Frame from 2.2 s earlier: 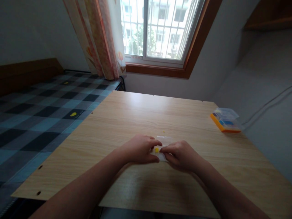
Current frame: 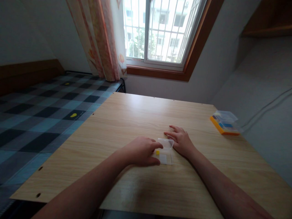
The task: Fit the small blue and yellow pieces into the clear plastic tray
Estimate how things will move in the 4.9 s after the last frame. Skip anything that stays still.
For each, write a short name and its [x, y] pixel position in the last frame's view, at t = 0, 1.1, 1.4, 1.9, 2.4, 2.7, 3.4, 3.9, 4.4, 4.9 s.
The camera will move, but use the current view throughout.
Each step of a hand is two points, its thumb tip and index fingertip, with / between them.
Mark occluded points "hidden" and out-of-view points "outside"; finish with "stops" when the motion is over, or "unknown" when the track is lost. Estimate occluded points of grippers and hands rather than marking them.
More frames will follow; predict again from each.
right hand: [169, 137]/[165, 133] [168, 157]/[164, 161] [172, 159]/[164, 162] [168, 158]/[161, 158] [168, 157]/[164, 161] [168, 158]/[164, 160] [167, 157]/[163, 159] [169, 158]/[163, 159] [168, 159]/[165, 162] [169, 159]/[163, 162]

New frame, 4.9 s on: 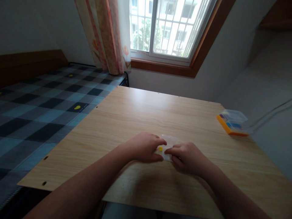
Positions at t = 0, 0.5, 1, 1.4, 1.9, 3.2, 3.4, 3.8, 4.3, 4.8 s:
small clear plastic case: [166, 149] [165, 149] [165, 149] [165, 149] [166, 149] [167, 146] [167, 141] [166, 138] [164, 136] [167, 134]
left hand: [160, 159]/[165, 148] [161, 159]/[164, 149] [160, 158]/[164, 149] [161, 158]/[165, 147] [160, 158]/[165, 148] [160, 154]/[164, 146] [161, 148]/[157, 146] [161, 143]/[153, 145] [161, 139]/[154, 142] [160, 131]/[154, 139]
right hand: [173, 156]/[167, 158] [168, 152]/[170, 159] [169, 152]/[169, 157] [171, 155]/[168, 159] [170, 154]/[165, 155] [181, 133]/[176, 124] [176, 132]/[169, 131] [172, 138]/[169, 136] [169, 141]/[168, 138] [169, 141]/[170, 134]

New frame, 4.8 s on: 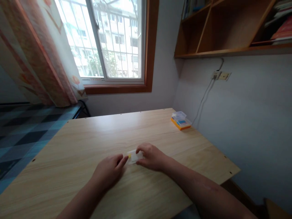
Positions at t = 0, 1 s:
small clear plastic case: [135, 156] [185, 121]
left hand: [126, 157]/[123, 167] [121, 149]/[120, 159]
right hand: [138, 163]/[137, 155] [189, 123]/[185, 120]

